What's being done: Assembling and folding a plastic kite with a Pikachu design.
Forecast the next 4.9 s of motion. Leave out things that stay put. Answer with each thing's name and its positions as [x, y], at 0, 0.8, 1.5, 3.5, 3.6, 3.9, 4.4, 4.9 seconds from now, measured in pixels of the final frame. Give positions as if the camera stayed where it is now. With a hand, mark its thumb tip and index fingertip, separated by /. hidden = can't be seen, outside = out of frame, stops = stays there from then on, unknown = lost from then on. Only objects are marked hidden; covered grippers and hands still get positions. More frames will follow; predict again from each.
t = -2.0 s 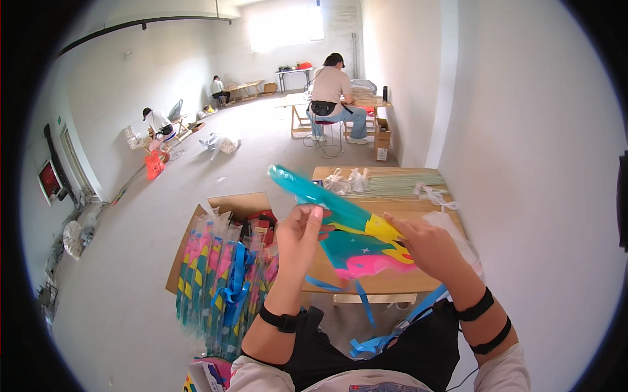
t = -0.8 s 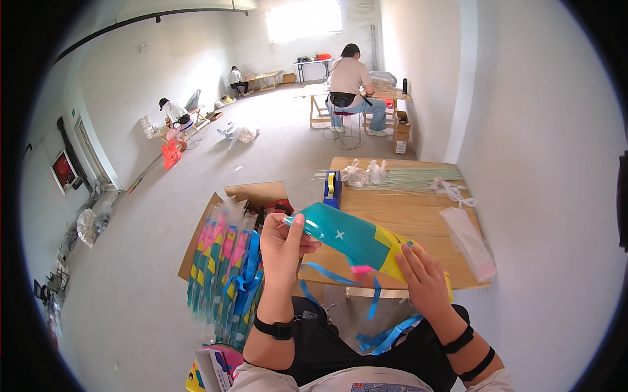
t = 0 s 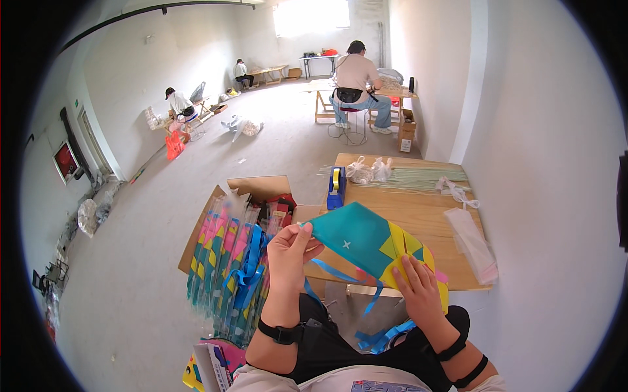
plastic Pikachu kite with blue tails: [381, 247] [381, 249] [383, 252] [448, 141] [455, 130] [447, 138] [399, 256] [398, 264]
left hand: [306, 225]/[307, 232] [305, 225]/[304, 235] [291, 225]/[290, 237] [339, 102]/[345, 99] [335, 85]/[342, 81] [329, 130]/[332, 129] [320, 274]/[319, 275] [323, 286]/[323, 286]
right hand: [405, 286]/[395, 269] [404, 290]/[394, 273] [393, 319]/[385, 307] [509, 157]/[497, 145] [520, 149]/[508, 133] [509, 187]/[498, 172] [415, 290]/[407, 293] [423, 299]/[416, 304]

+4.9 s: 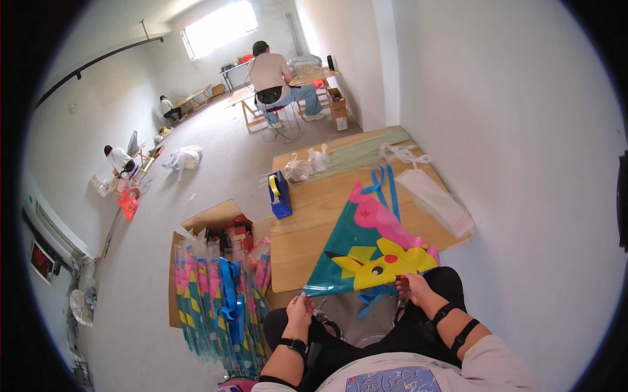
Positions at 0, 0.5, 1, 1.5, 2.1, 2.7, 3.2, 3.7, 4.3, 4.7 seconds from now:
plastic Pikachu kite with blue tails: [367, 247] [362, 242] [361, 246] [360, 246] [359, 247] [359, 248] [362, 247] [362, 247] [359, 241] [356, 239]
left hand: [303, 294]/[303, 294] [294, 283]/[294, 284] [291, 286]/[293, 287] [289, 285]/[291, 285] [299, 283]/[297, 285] [290, 282]/[290, 284] [336, 268]/[326, 252] [339, 266]/[331, 250] [339, 262]/[328, 247] [339, 261]/[328, 245]
right hand: [405, 272]/[400, 279] [397, 268]/[392, 275] [396, 273]/[389, 279] [402, 268]/[393, 273] [400, 271]/[391, 274] [400, 271]/[390, 273] [401, 271]/[390, 272] [402, 274]/[391, 276] [395, 266]/[392, 276] [366, 261]/[364, 241]

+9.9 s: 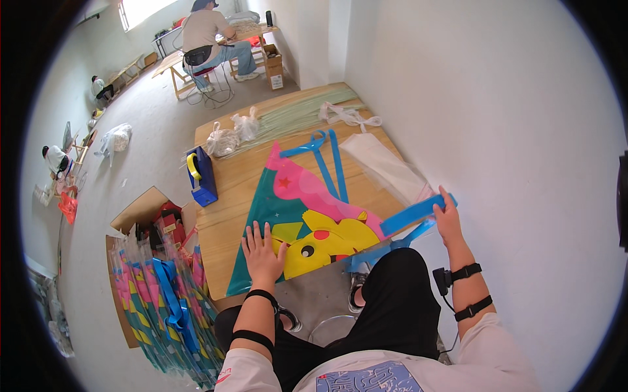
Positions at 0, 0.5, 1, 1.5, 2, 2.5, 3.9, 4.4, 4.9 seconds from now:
right hand: [435, 206]/[441, 188] [383, 244]/[379, 233] [343, 243]/[343, 218] [341, 243]/[341, 218] [340, 244]/[341, 219] [332, 251]/[331, 224] [332, 251]/[330, 227] [333, 252]/[332, 227] [335, 250]/[336, 226]

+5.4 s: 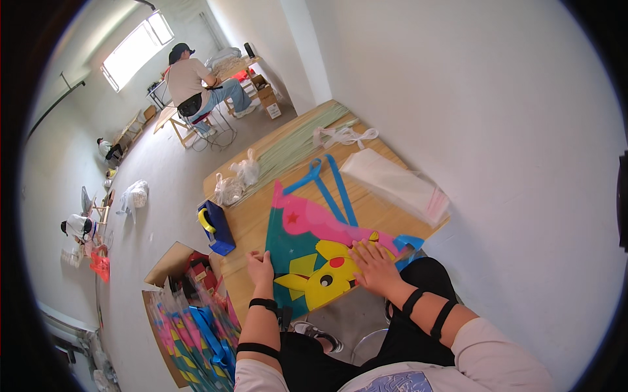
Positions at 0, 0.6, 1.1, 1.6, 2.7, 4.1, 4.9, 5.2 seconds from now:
left hand: [266, 253]/[256, 251] [323, 282]/[300, 266] [323, 281]/[301, 265] unknown
right hand: [356, 274]/[352, 250] [357, 273]/[353, 250] [391, 260]/[387, 249] [405, 255]/[405, 246] [435, 216]/[438, 194] [358, 276]/[351, 274] [350, 277]/[344, 276] [349, 274]/[336, 265]

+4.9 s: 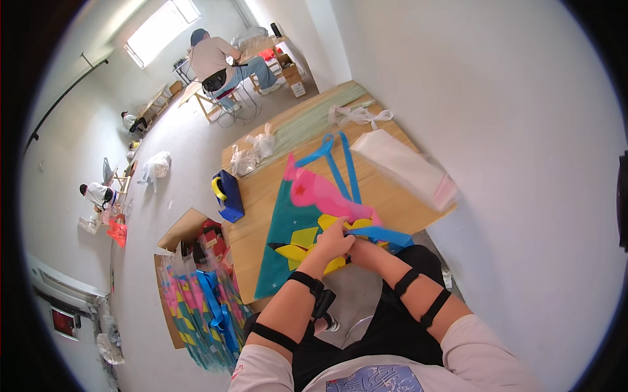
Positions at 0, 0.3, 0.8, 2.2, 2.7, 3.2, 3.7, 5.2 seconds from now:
left hand: [350, 237]/[347, 222] [349, 226]/[345, 211] [275, 213]/[285, 211] [209, 300]/[212, 301] [334, 273]/[325, 256] [346, 268]/[336, 261] [347, 268]/[338, 258] [324, 264]/[316, 268]
right hand: [350, 254]/[344, 253] [350, 252]/[338, 242] [350, 256]/[346, 257] [363, 229]/[361, 229] [361, 237]/[358, 235] [362, 233]/[358, 234] [361, 232]/[357, 233] [369, 225]/[362, 227]

